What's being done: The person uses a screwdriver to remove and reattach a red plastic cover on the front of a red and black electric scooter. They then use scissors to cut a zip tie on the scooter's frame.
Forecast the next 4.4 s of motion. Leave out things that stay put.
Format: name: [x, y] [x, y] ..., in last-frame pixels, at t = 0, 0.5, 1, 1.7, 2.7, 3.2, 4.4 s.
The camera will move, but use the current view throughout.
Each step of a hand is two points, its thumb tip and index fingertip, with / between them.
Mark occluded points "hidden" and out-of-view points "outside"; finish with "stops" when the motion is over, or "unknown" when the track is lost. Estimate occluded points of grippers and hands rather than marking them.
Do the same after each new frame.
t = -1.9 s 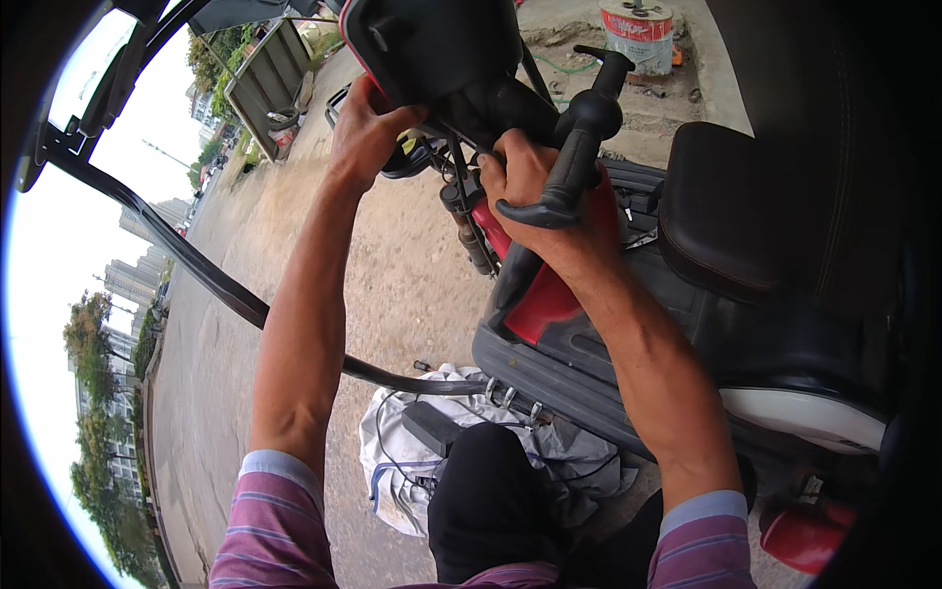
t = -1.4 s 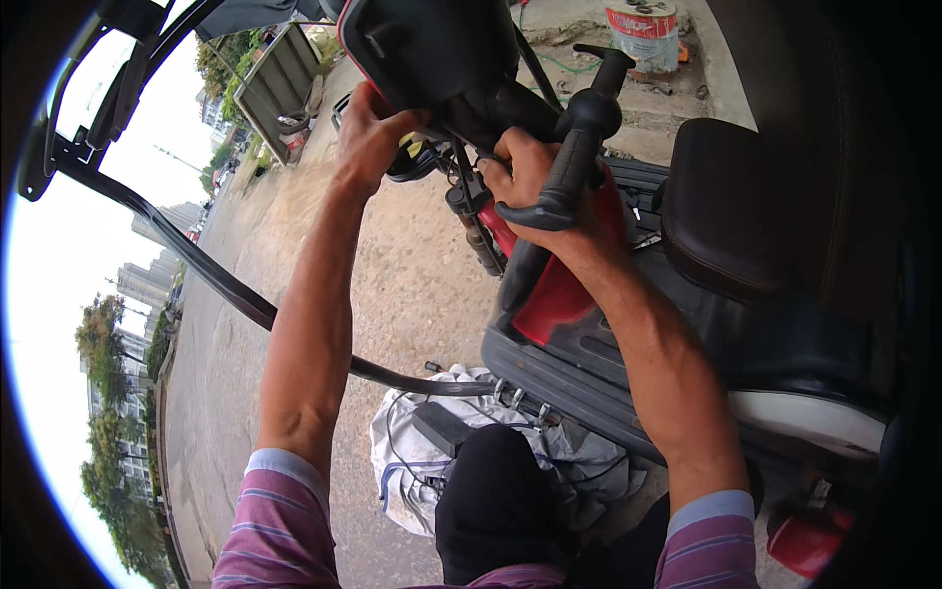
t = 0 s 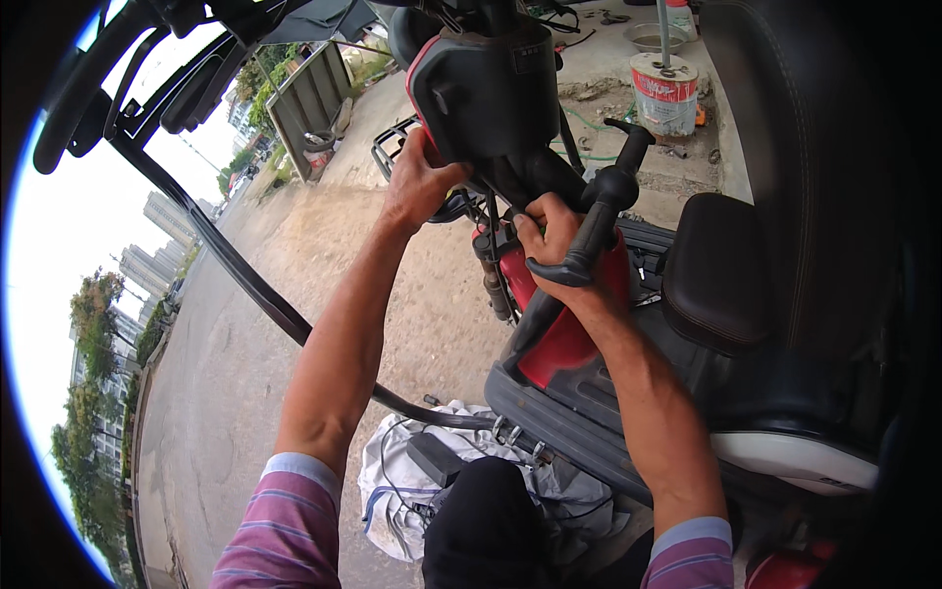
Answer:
green-handled screwdriver: [515, 215] [536, 229] [546, 223] [545, 226] [514, 210] [530, 225] [545, 221]
left hand: [466, 169]/[447, 140] [474, 174]/[450, 147] [477, 172]/[456, 142] [476, 172]/[450, 143] [468, 167]/[451, 142] [464, 167]/[452, 136] [493, 207]/[478, 183]
right hand: [519, 221]/[534, 218] [529, 231]/[540, 216] [534, 227]/[549, 215] [529, 229]/[544, 210] [515, 220]/[524, 209] [531, 233]/[533, 207] [537, 228]/[553, 215]

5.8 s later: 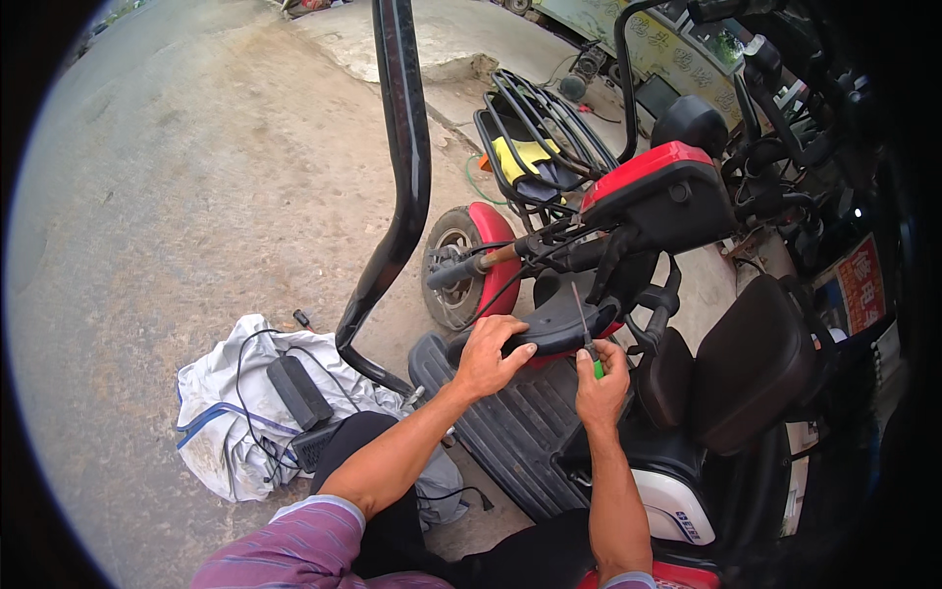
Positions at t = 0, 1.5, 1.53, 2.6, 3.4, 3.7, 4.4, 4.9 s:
green-handled screwdriver: [590, 348] [505, 588] outside [218, 432] [152, 263] [194, 189] [346, 113] [412, 87]
right hand: [583, 353]/[592, 346] outside outside [207, 438]/[223, 451] [139, 258]/[134, 266] [184, 185]/[178, 192] [332, 106]/[330, 107] [404, 79]/[401, 80]

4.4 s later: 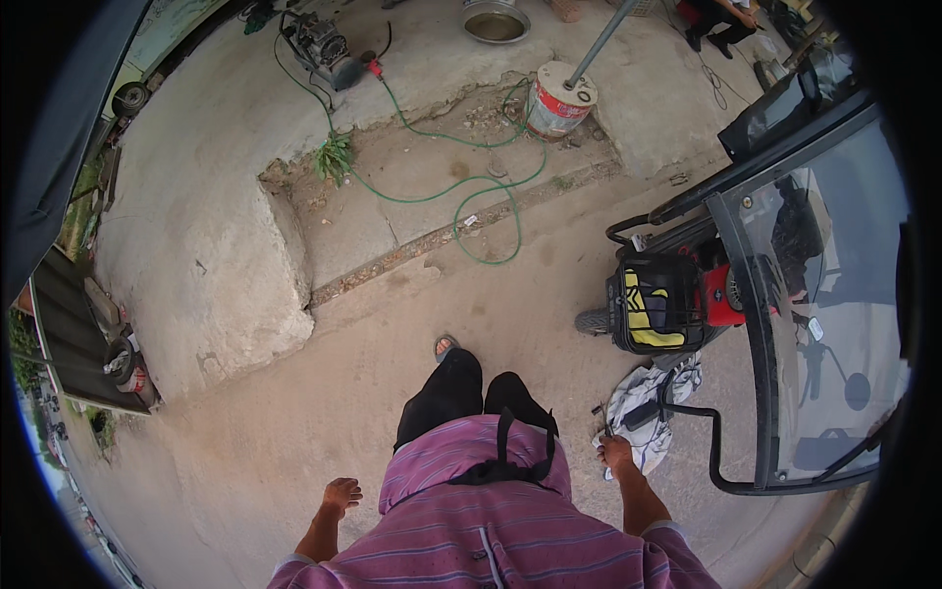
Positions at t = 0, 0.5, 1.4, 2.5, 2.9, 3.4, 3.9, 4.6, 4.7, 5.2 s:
green-handled screwdriver: [608, 431] [579, 391] [550, 289] [636, 215] [660, 194] [670, 152] [645, 126] [671, 212] [670, 220] [678, 243]
left hand: [352, 480]/[354, 480] [331, 286]/[335, 287] [452, 84]/[449, 86] [700, 147]/[696, 152] [716, 130]/[709, 128] [748, 164]/[744, 165] [752, 213]/[765, 227] [749, 234]/[758, 239] [748, 235]/[756, 239] [742, 234]/[748, 239]
right hand: [595, 440]/[602, 441] [569, 396]/[573, 399] [541, 287]/[540, 288] [572, 220]/[571, 220] [654, 182]/[650, 181] [668, 142]/[662, 138] [646, 118]/[642, 113] [670, 205]/[669, 204] [670, 219]/[668, 214] [683, 244]/[681, 249]

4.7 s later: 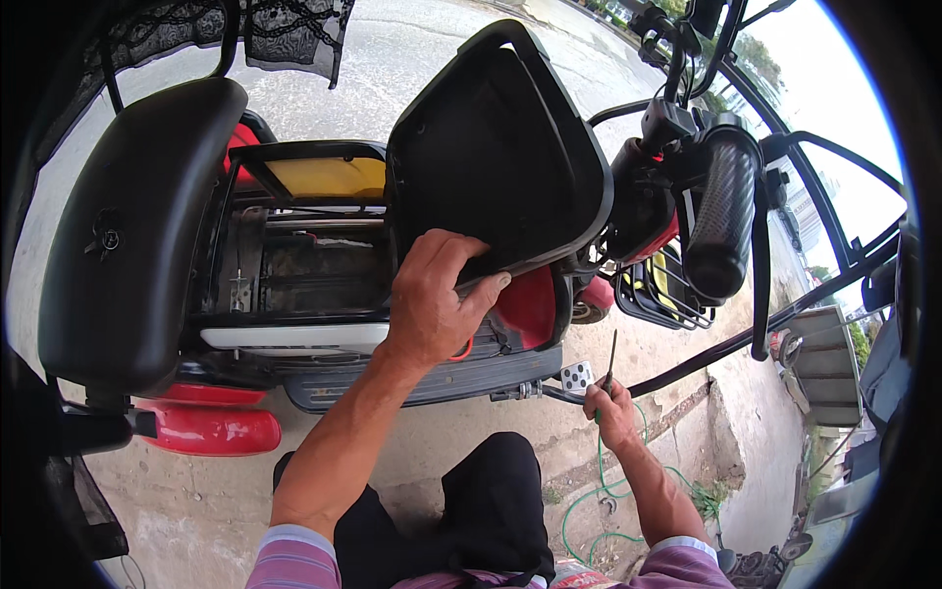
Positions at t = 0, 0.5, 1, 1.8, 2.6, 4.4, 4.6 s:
green-handled screwdriver: [606, 384] [603, 341] [668, 273] [542, 372] [540, 344] [545, 349] [548, 348]
bunch of keys: hidden [503, 345] [503, 345] [503, 345] [525, 338] hidden hidden
left hand: [493, 278]/[481, 250] [421, 306]/[417, 282] [413, 300]/[408, 280] [447, 372]/[448, 358] [445, 365]/[440, 353] [460, 334]/[448, 315] [451, 317]/[441, 302]
right hand: [591, 390]/[592, 401] [585, 340]/[580, 335] [645, 271]/[653, 261] [530, 372]/[526, 369] [527, 341]/[531, 345] [534, 347]/[534, 354] [536, 344]/[536, 351]

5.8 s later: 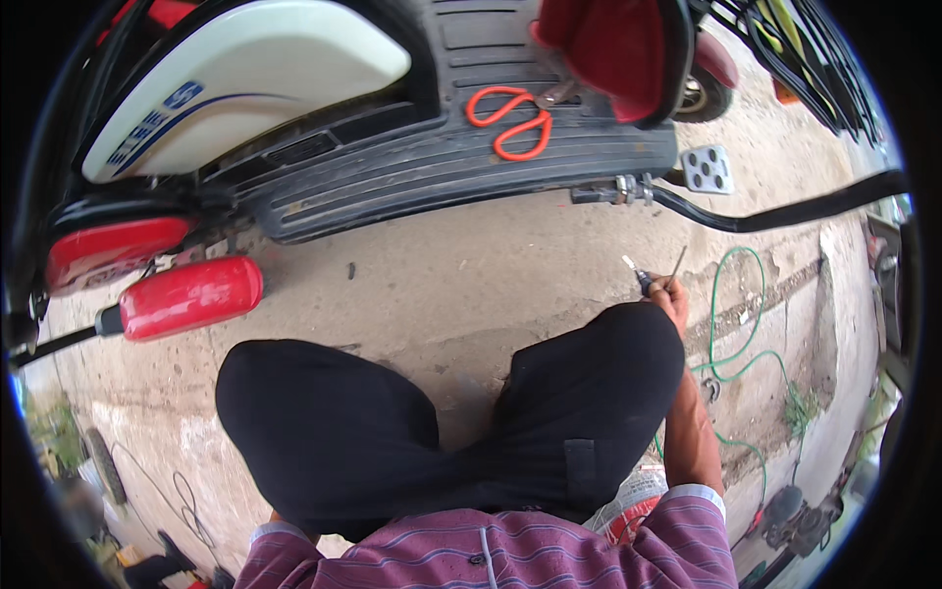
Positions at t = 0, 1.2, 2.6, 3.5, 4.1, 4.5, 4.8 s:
green-handled screwdriver: [671, 280] hidden [761, 238] [746, 216] [728, 207] [680, 181] [667, 185]
bunch of keys: [643, 278] hidden hidden hidden hidden [666, 207] [657, 212]
roll of black tape: hidden hidden [88, 340] [97, 346] [638, 129] [686, 119] [656, 114]
left hand: [295, 380]/[291, 369] [267, 348]/[264, 342] [91, 335]/[81, 323] [101, 339]/[94, 334] [658, 139]/[657, 109] [728, 149]/[686, 101] [707, 144]/[657, 98]
right hand: [652, 284]/[651, 287] [566, 355]/[566, 354] [766, 213]/[774, 202] [737, 201]/[743, 190] [726, 211]/[717, 178] [685, 197]/[664, 157] [674, 203]/[651, 162]

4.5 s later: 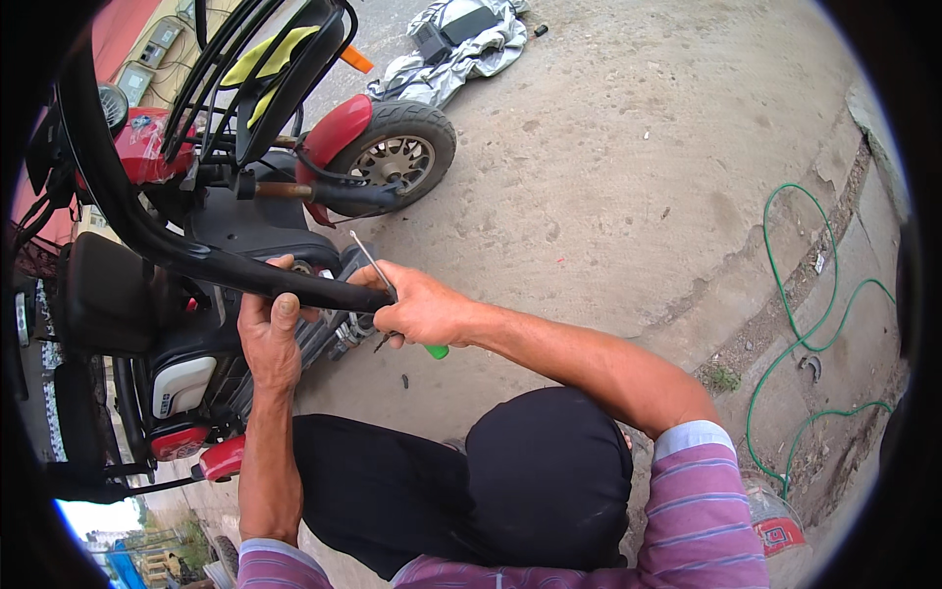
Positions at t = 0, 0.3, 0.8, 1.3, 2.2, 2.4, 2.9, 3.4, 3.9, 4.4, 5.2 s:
green-handled screwdriver: [396, 294] [397, 303] [550, 346] [464, 237] [430, 231] [439, 245] [545, 263] [583, 294] [640, 374] [271, 424] [312, 268]
bunch of keys: [384, 339] [389, 344] [541, 362] [454, 241] hidden hidden [530, 280] [562, 313] [594, 370] [293, 423] [313, 287]
roll of black tape: [300, 271] [288, 289] [287, 291] [299, 290] [312, 295] [312, 291] [305, 283] hidden hidden hidden [311, 304]
left hand: [290, 295]/[287, 258] [278, 311]/[277, 279] [278, 310]/[272, 286] [303, 319]/[290, 291] [324, 333]/[306, 308] [324, 329]/[305, 299] [317, 314]/[298, 277] [376, 271]/[353, 230] [418, 232]/[376, 200] [331, 302]/[331, 275] [316, 313]/[309, 293]
right hand: [378, 325]/[355, 292] [391, 328]/[358, 301] [533, 348]/[522, 345] [460, 245]/[463, 246] [417, 230]/[419, 230] [431, 250]/[436, 247] [520, 261]/[523, 270] [554, 289]/[558, 296] [596, 339]/[606, 342] [270, 397]/[286, 398] [293, 265]/[305, 271]

